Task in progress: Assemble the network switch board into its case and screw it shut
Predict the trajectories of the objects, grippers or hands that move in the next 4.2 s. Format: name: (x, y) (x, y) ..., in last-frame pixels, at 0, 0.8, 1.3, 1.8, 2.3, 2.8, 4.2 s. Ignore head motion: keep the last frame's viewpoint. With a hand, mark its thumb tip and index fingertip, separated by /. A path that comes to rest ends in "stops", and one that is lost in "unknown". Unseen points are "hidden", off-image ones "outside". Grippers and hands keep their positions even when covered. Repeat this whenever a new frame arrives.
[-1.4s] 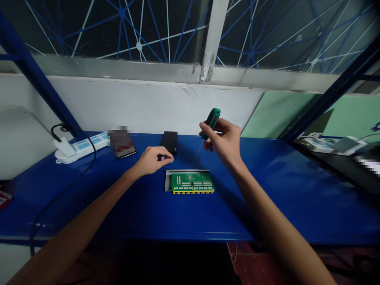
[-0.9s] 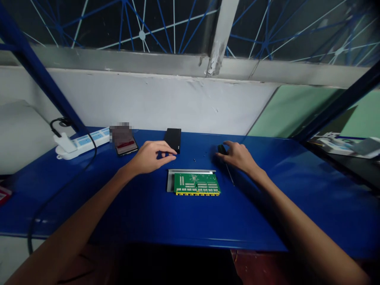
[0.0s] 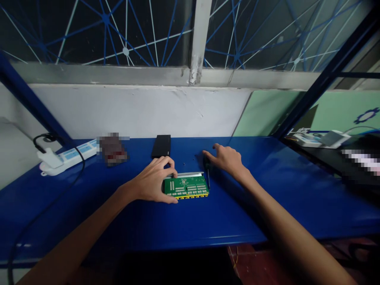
green circuit board with yellow ports: (186, 186) (176, 162) (174, 157) (177, 154) (176, 154) (176, 160) (180, 158)
left hand: (176, 202)/(177, 179) (167, 172)/(166, 154) (163, 164)/(166, 148) (161, 160)/(164, 135) (165, 159)/(163, 145) (162, 148)/(156, 169) (168, 170)/(168, 150)
right hand: (204, 151)/(214, 150) (190, 172)/(188, 148) (187, 167)/(189, 145) (188, 167)/(190, 145) (192, 152)/(192, 152) (192, 147)/(197, 167) (192, 165)/(192, 144)

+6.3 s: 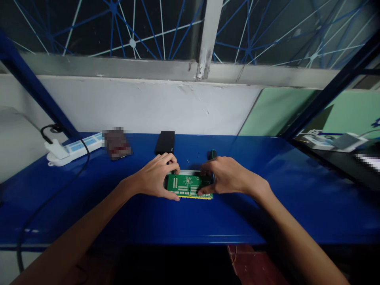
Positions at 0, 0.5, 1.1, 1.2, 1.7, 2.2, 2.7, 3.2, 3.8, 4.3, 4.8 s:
green and black screwdriver: (212, 155) (212, 155) (212, 155) (212, 155) (212, 155) (212, 155) (212, 155) (212, 155) (213, 163) (226, 139) (193, 149)
left hand: (179, 201)/(177, 176) (178, 198)/(175, 177) (178, 195)/(180, 176) (177, 195)/(179, 177) (180, 201)/(187, 173) (181, 200)/(187, 173) (180, 198)/(187, 173) (184, 194)/(189, 170) (185, 204)/(192, 168) (182, 175)/(184, 158) (164, 147)/(165, 162)
right hand: (201, 192)/(208, 181) (200, 194)/(204, 176) (199, 195)/(196, 174) (199, 198)/(196, 174) (202, 195)/(199, 178) (200, 191)/(195, 175) (196, 192)/(194, 176) (208, 145)/(210, 150) (207, 153)/(213, 154) (228, 127)/(229, 127) (197, 150)/(202, 144)

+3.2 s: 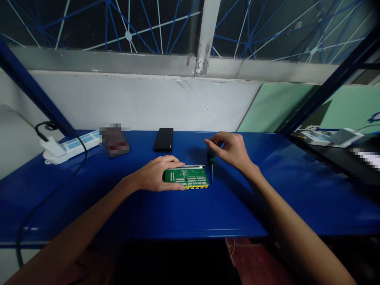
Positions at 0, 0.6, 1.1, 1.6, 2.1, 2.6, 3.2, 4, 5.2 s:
green and black screwdriver: (211, 158) (211, 159) (225, 134) (191, 146) (187, 150) (194, 143) (192, 144) (209, 140) (197, 148)
left hand: (183, 190)/(187, 166) (184, 200)/(191, 164) (181, 172)/(183, 155) (162, 144)/(163, 159) (164, 147)/(164, 161) (163, 156)/(167, 150) (167, 155)/(165, 158) (186, 166)/(189, 171) (188, 179)/(192, 180)
right hand: (207, 141)/(209, 147) (206, 149)/(211, 150) (227, 123)/(227, 123) (195, 146)/(201, 140) (190, 151)/(196, 145) (199, 141)/(206, 137) (198, 141)/(206, 138) (215, 132)/(218, 122) (196, 148)/(196, 130)

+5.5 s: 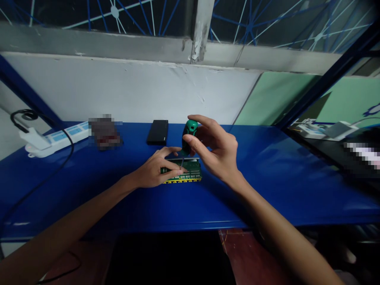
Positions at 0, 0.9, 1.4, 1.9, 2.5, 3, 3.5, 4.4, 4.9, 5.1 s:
right hand: (187, 139)/(188, 121) (181, 147)/(185, 123) (182, 147)/(182, 118) (187, 145)/(184, 117) (185, 146)/(183, 118) (183, 147)/(185, 118) (184, 147)/(184, 117) (180, 151)/(185, 118) stops

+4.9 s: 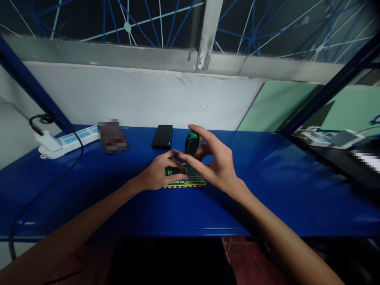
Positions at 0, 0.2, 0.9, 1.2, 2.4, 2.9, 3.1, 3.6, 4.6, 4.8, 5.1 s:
green and black screwdriver: (191, 146) (190, 145) (185, 144) (191, 145) (190, 145) (190, 146) (190, 147) (191, 147) (189, 148) (192, 146) (205, 138)
left hand: (187, 177)/(187, 174) (185, 174)/(188, 176) (185, 174)/(187, 174) (185, 175)/(189, 175) (186, 176)/(184, 175) (185, 177)/(186, 175) (187, 177)/(186, 175) (187, 175)/(188, 179) (184, 176)/(187, 179) (182, 168)/(186, 164) (163, 149)/(168, 146)
right hand: (186, 157)/(190, 127) (188, 157)/(189, 126) (189, 157)/(190, 125) (189, 156)/(190, 125) (190, 155)/(189, 124) (187, 156)/(188, 126) (185, 158)/(186, 127) (189, 156)/(188, 124) (184, 158)/(185, 131) (187, 156)/(190, 129) (197, 143)/(214, 123)

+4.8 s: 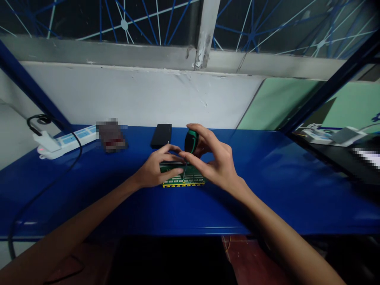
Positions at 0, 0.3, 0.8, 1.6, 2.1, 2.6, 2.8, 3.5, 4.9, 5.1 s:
green and black screwdriver: (190, 145) (203, 137) (185, 150) (192, 145) (192, 144) (192, 145) (192, 145) (191, 145) (212, 134) (210, 136)
left hand: (181, 167)/(184, 163) (162, 148)/(167, 145) (153, 152)/(159, 153) (165, 156)/(164, 156) (164, 153)/(163, 154) (164, 154)/(162, 155) (163, 154)/(161, 155) (163, 153)/(161, 156) (180, 191)/(186, 167) (180, 190)/(185, 169)
right hand: (185, 154)/(188, 127) (195, 141)/(212, 121) (180, 154)/(191, 144) (185, 147)/(201, 139) (186, 148)/(201, 139) (185, 148)/(200, 139) (185, 148)/(200, 140) (184, 149)/(200, 139) (205, 133)/(214, 113) (203, 136)/(211, 115)

